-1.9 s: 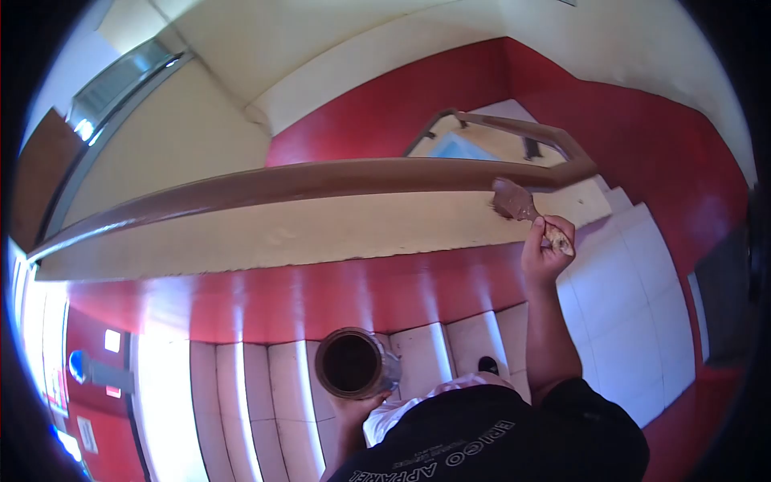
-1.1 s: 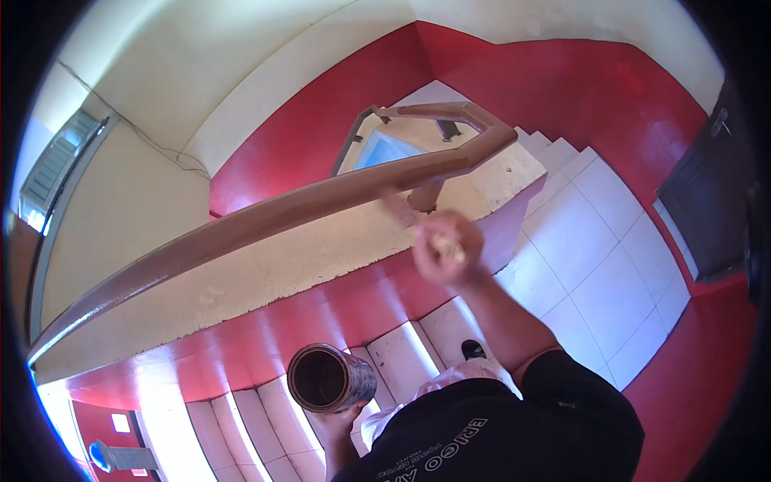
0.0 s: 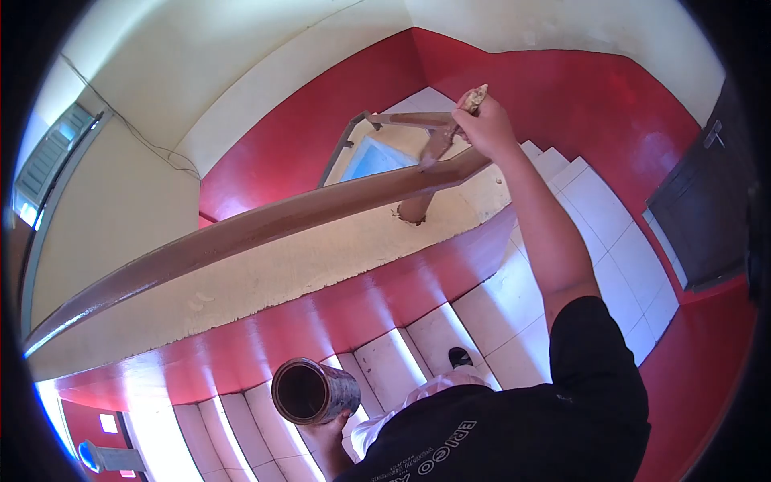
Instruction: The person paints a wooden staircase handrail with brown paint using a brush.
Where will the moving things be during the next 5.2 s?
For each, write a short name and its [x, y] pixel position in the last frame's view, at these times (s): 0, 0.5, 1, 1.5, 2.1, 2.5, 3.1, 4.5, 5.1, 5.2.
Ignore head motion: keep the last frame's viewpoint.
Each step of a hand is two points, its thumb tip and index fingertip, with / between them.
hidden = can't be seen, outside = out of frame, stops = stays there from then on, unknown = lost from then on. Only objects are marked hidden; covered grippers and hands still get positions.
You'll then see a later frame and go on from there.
paintbrush with wooden handle: [449, 130] [513, 175] [555, 203] [531, 274] [362, 372] [364, 375] [416, 312] [113, 280] [84, 279] [144, 229]
open can of brown paint: [314, 392] [316, 395] [321, 393] [367, 357] [380, 369] [374, 373] [357, 365] [175, 425] [162, 425] [163, 426]
left hand: [348, 413]/[300, 385] [346, 413]/[299, 390] [356, 417]/[305, 385] [396, 385]/[337, 338] [408, 385]/[337, 360] [404, 389]/[332, 365] [383, 384]/[315, 360] [198, 453]/[163, 420] [185, 453]/[151, 417] [185, 454]/[154, 419]
right hand: [459, 113]/[460, 113] [519, 171]/[523, 171] [564, 205]/[569, 204] [564, 265]/[568, 256] [362, 373]/[359, 368] [368, 372]/[361, 370] [430, 285]/[427, 286] [112, 272]/[111, 269] [78, 271]/[82, 263] [136, 210]/[146, 204]

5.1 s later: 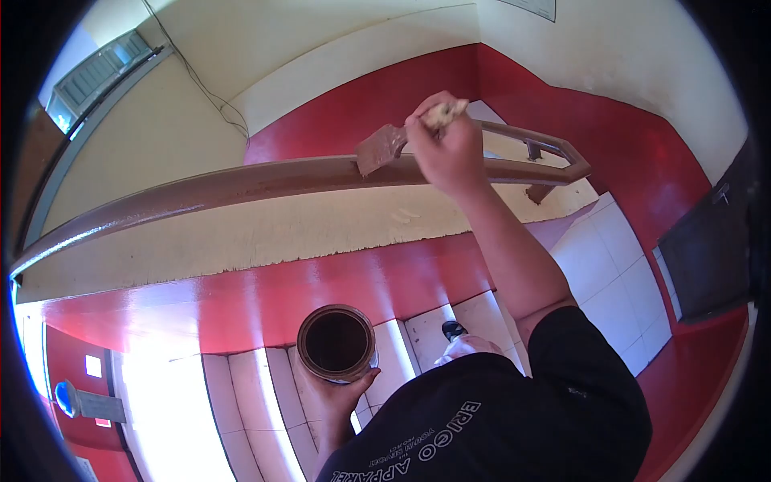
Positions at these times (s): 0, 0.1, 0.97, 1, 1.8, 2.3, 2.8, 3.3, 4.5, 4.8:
paintbrush with wooden handle: [407, 135] [439, 131] [484, 110] [472, 104] [431, 108] [429, 104] [501, 182] [500, 211] [535, 220] [463, 235]
open can of brown paint: [337, 345] [337, 346] [335, 323] [334, 320] hidden hidden hidden [314, 373] [343, 349] [347, 350]
left hand: [377, 372]/[310, 339] [378, 373]/[312, 341] [378, 351]/[308, 317] [378, 349]/[309, 314] unknown
right hand: [410, 123]/[416, 119] [449, 115]/[454, 115] [470, 90]/[474, 95] [466, 84]/[470, 89] [432, 90]/[437, 93] [427, 97]/[429, 93] [515, 187]/[523, 184] [498, 218]/[507, 214] [527, 225]/[535, 225] [467, 241]/[478, 240]

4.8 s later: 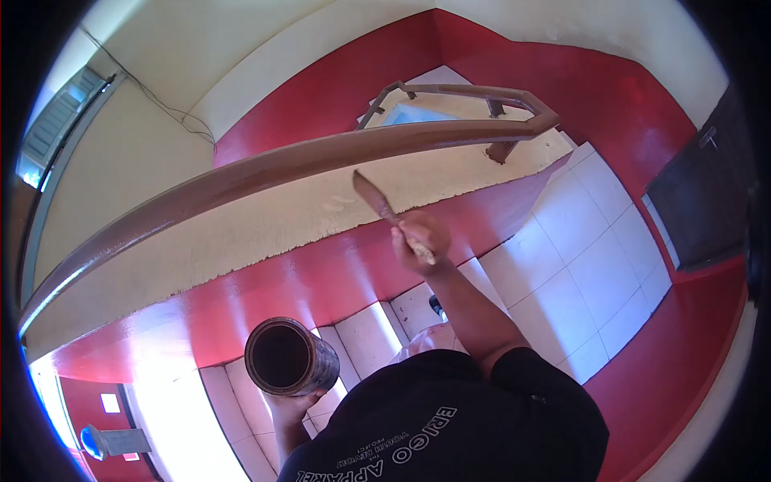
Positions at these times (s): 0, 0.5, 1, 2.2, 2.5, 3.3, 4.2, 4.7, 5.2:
paintbrush with wooden handle: [393, 218] [493, 221] [282, 414] [271, 400] [284, 397] [381, 299] [336, 202] [391, 190] [388, 112]
open can of brown paint: [290, 358] [297, 379] [339, 371] [320, 385] [317, 390] [292, 370] [266, 359] [231, 383] [245, 395]
left hand: [323, 392]/[279, 347] [333, 412]/[287, 366] [373, 395]/[305, 363] [357, 401]/[286, 382] [352, 404]/[284, 387] [330, 393]/[263, 369] [298, 385]/[255, 352] [256, 394]/[223, 364] [276, 418]/[235, 382]
right hand: [401, 223]/[411, 222] [506, 227]/[516, 224] [274, 405]/[270, 404] [265, 394]/[258, 395] [276, 390]/[272, 391] [390, 282]/[382, 286] [337, 213]/[342, 213] [384, 187]/[389, 185] [394, 86]/[402, 90]

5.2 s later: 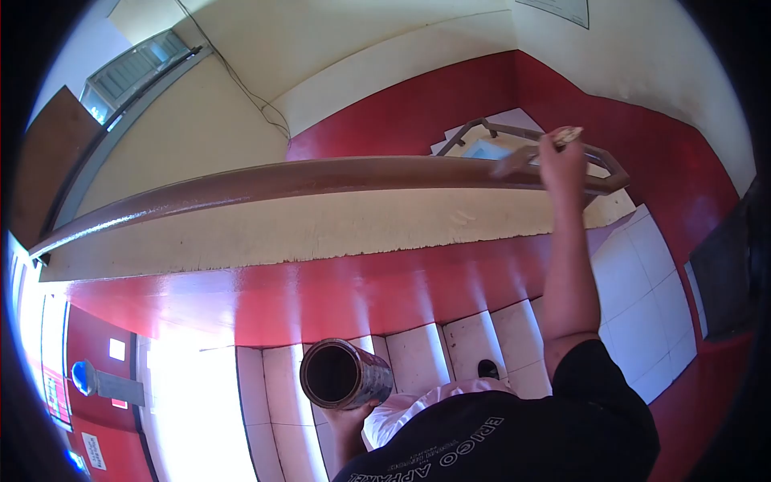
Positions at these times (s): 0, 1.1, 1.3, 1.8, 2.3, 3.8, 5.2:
paintbrush with wooden handle: [535, 152] [546, 212] [556, 220] [587, 217] [580, 190] [331, 94] [146, 285]
open can of brown paint: [345, 375] [363, 372] [369, 369] [371, 373] [375, 368] [314, 375] [237, 316]
left hand: [378, 401]/[331, 362] [395, 398]/[341, 361] [400, 396]/[347, 357] [399, 399]/[349, 362] [405, 395]/[359, 357] [341, 404]/[309, 365] [259, 356]/[214, 298]
right hand: [544, 134]/[547, 138] [551, 222]/[557, 222] [552, 228]/[560, 229] [584, 218]/[591, 219] [588, 190]/[590, 192] [324, 66]/[336, 74] [147, 283]/[143, 281]

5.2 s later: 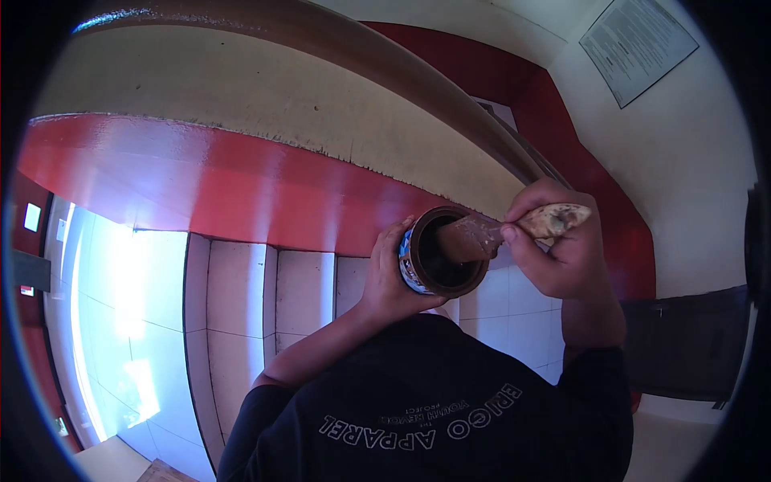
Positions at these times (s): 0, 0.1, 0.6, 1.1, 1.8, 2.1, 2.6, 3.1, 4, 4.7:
paintbrush with wooden handle: [506, 230] [497, 231] [505, 240] [487, 271] [494, 271] [536, 207] [518, 136] [564, 130] [575, 148] [558, 174]
open can of brown paint: [442, 252] [441, 251] [426, 257] [414, 279] [414, 282] [434, 243] [440, 217] [387, 229] [319, 270] [316, 253]
left hand: [444, 293]/[407, 220] [443, 294]/[404, 219] [432, 301]/[387, 227] [421, 313]/[376, 253] [422, 315]/[377, 258] [449, 295]/[384, 214] [459, 272]/[402, 188] [425, 283]/[369, 209] [357, 315]/[297, 252] [355, 307]/[297, 229]
right hand: [510, 228]/[515, 227] [504, 228]/[509, 224] [549, 219]/[546, 215] [526, 259]/[519, 259] [533, 265]/[524, 266] [555, 216]/[543, 217] [547, 149]/[537, 152] [587, 141]/[589, 142] [584, 128]/[584, 125] [551, 169]/[555, 176]

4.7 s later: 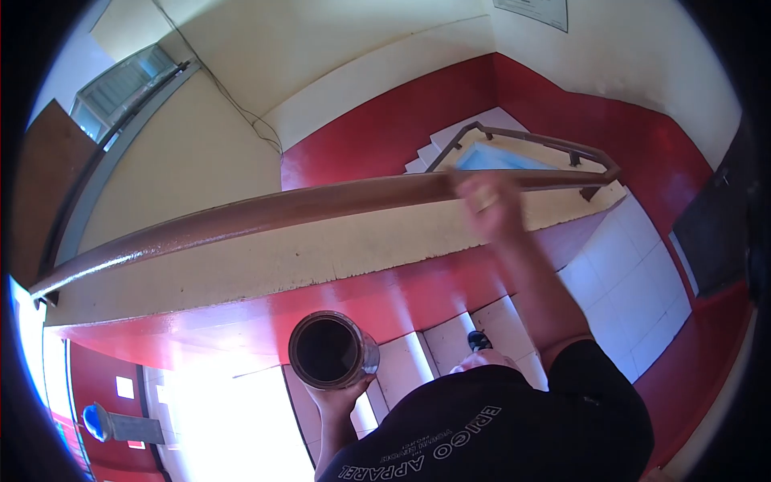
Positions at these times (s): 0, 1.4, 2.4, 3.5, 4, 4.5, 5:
paintbrush with wooden handle: [472, 189] [532, 212] [480, 127] [486, 141] [527, 145] [541, 116] [384, 355]
open can of brown paint: [333, 351] [354, 341] [315, 330] hidden [300, 299] [334, 352] [410, 356]
left hand: [372, 377]/[317, 340] [391, 366]/[346, 330] [378, 318]/[335, 299] [378, 279]/[346, 270] [386, 291]/[348, 275] [396, 358]/[349, 318] [432, 385]/[371, 341]
right hand: [463, 190]/[470, 193] [537, 213]/[540, 214] [480, 105]/[482, 108] [476, 136]/[479, 136] [517, 137]/[519, 135] [550, 87]/[550, 89] [385, 340]/[383, 338]

